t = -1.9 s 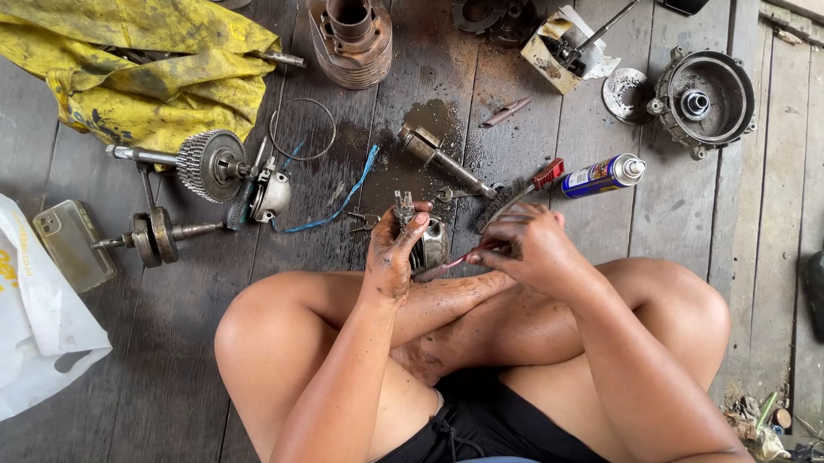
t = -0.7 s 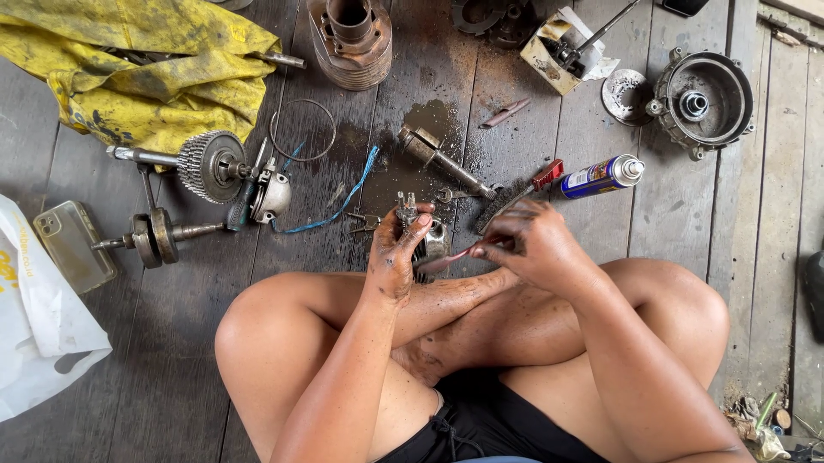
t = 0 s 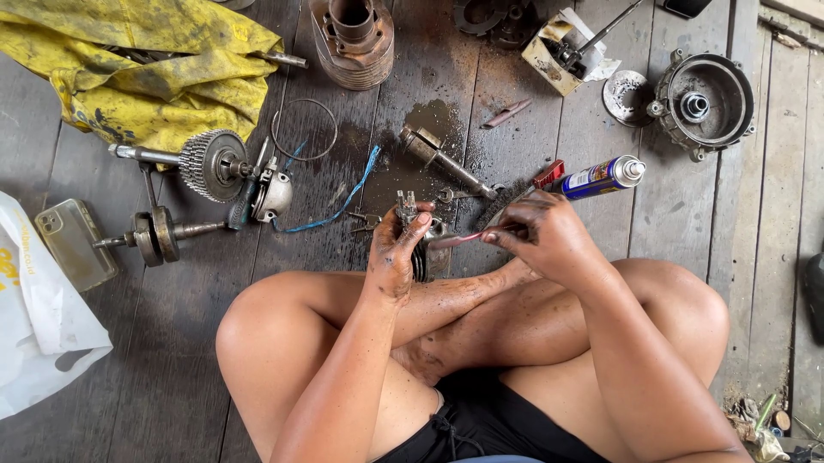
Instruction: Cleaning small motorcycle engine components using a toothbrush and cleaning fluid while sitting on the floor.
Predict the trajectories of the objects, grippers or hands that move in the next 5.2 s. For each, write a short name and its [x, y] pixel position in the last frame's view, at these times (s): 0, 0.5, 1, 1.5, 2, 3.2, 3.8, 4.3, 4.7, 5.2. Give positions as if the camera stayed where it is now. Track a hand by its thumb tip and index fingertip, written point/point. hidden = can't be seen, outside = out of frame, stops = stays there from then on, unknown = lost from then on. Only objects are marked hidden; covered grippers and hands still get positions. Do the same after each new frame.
red and white toothbrush: [472, 237] [466, 248] [456, 256] [457, 255] [463, 247] [456, 258] stops
right hand: [483, 232]/[505, 236] [474, 243]/[493, 234] [469, 254]/[490, 252] [470, 247]/[489, 251] [475, 241]/[494, 244] [466, 253]/[488, 257] [465, 255]/[490, 257] [460, 258]/[479, 256] [458, 263]/[471, 261] [460, 255]/[476, 251]

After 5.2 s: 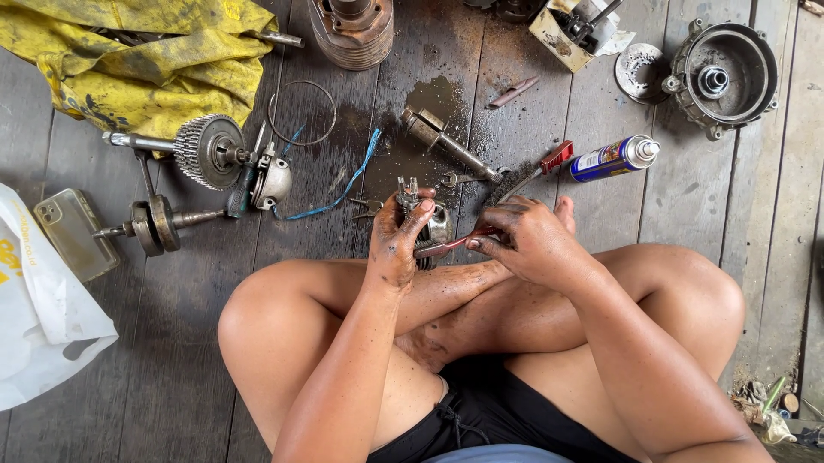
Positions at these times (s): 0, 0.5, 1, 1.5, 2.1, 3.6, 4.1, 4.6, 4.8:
right hand: [470, 242]/[486, 237] [468, 244]/[487, 239] [465, 246]/[479, 246] [476, 226]/[487, 230] [464, 238]/[483, 238] [474, 230]/[496, 238] [464, 243]/[486, 245] stops

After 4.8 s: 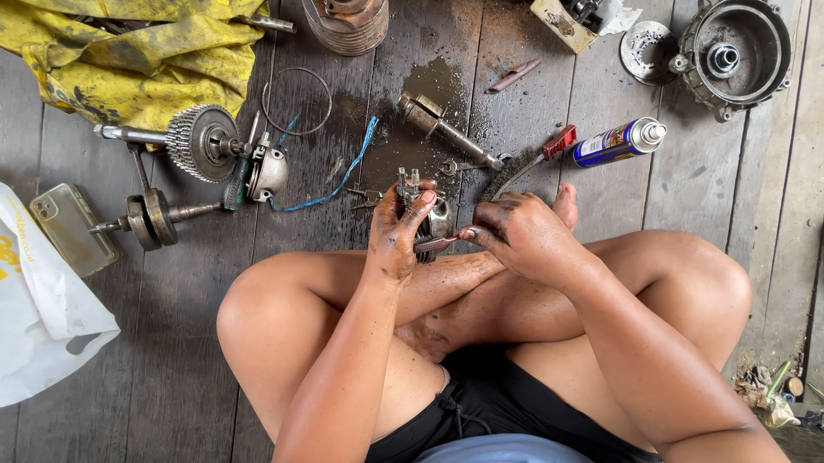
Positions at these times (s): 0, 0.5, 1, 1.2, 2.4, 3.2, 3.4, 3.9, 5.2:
right hand: [465, 229]/[488, 232] [465, 225]/[488, 236] [470, 220]/[490, 222] [465, 226]/[483, 231] [460, 230]/[469, 235] [464, 231]/[467, 226] [463, 234]/[467, 230] [468, 223]/[483, 240] [464, 230]/[483, 228]

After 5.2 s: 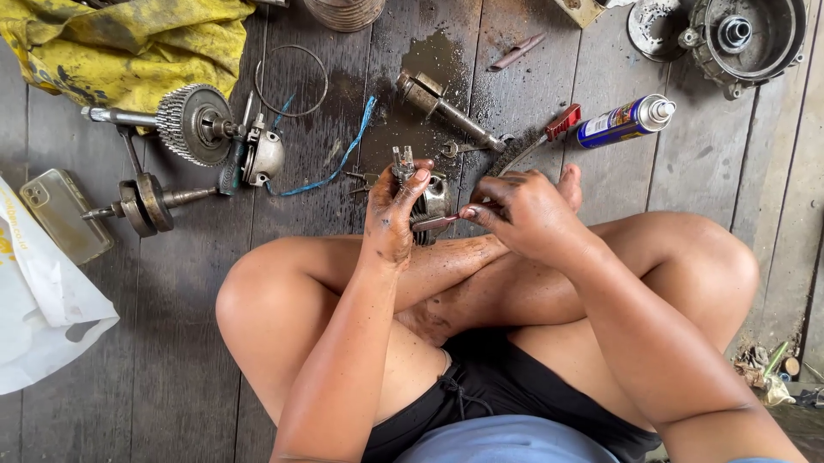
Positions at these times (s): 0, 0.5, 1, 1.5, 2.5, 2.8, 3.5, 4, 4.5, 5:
red and white toothbrush: [453, 219] [454, 217] [454, 217] [462, 210] [453, 218] [454, 217] [479, 185] [458, 211] [471, 189] [471, 195]
right hand: [464, 208]/[483, 207] [464, 209]/[485, 204] [465, 210]/[492, 206] [475, 201]/[489, 199] [465, 210]/[482, 211] [469, 205]/[481, 213] [493, 174]/[505, 177] [466, 201]/[497, 208] [482, 177]/[507, 187] [481, 182]/[504, 189]

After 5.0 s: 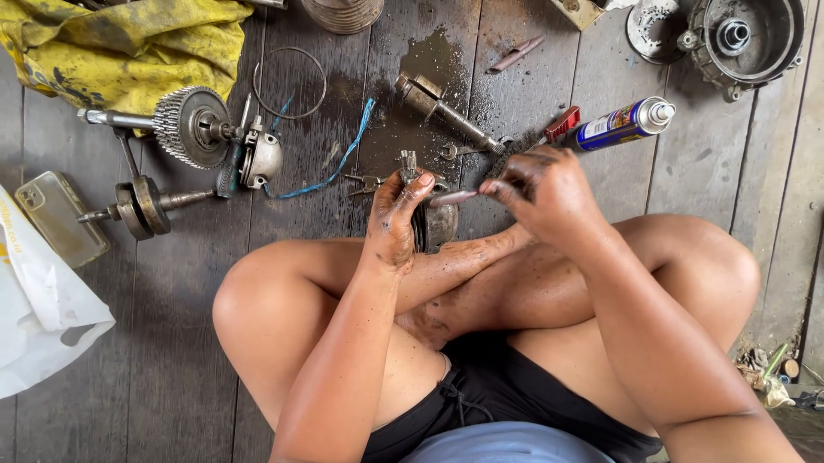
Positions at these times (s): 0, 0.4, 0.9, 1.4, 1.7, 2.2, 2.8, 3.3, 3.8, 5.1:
red and white toothbrush: [472, 193] [467, 202] [456, 222] [461, 213] [454, 223] stops
left hand: [424, 178]/[429, 178] [423, 176]/[425, 176] [424, 171]/[425, 174] [427, 169]/[431, 171] [427, 167]/[431, 170] [431, 168]/[433, 169] [437, 170]/[438, 169] stops
right hand: [482, 180]/[506, 187] [477, 191]/[501, 196] [466, 205]/[491, 208] [471, 199]/[498, 205] [464, 205]/[492, 207] [452, 215]/[475, 218] [456, 214]/[465, 216] [457, 214]/[467, 217] [458, 214]/[465, 215] [454, 201]/[460, 207]

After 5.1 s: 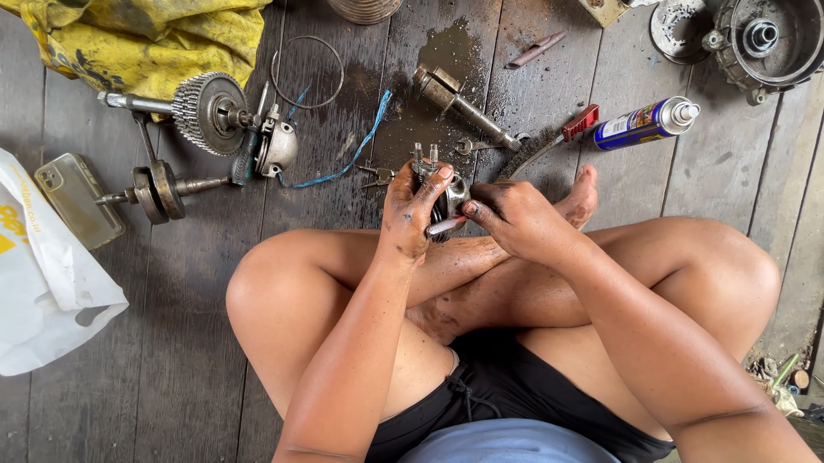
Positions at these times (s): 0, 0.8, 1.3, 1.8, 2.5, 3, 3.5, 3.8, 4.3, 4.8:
red and white toothbrush: [460, 220] [460, 218] [465, 210] [474, 198] [471, 197] [468, 201] [467, 209] [465, 210] [486, 191] [462, 210]
right hand: [466, 200]/[472, 206] [468, 203]/[472, 207] [476, 191]/[486, 204] [487, 187]/[500, 195] [483, 184]/[500, 203] [483, 187]/[494, 209] [478, 194]/[492, 210] [478, 193]/[491, 208] [499, 182]/[510, 190] [474, 198]/[469, 197]

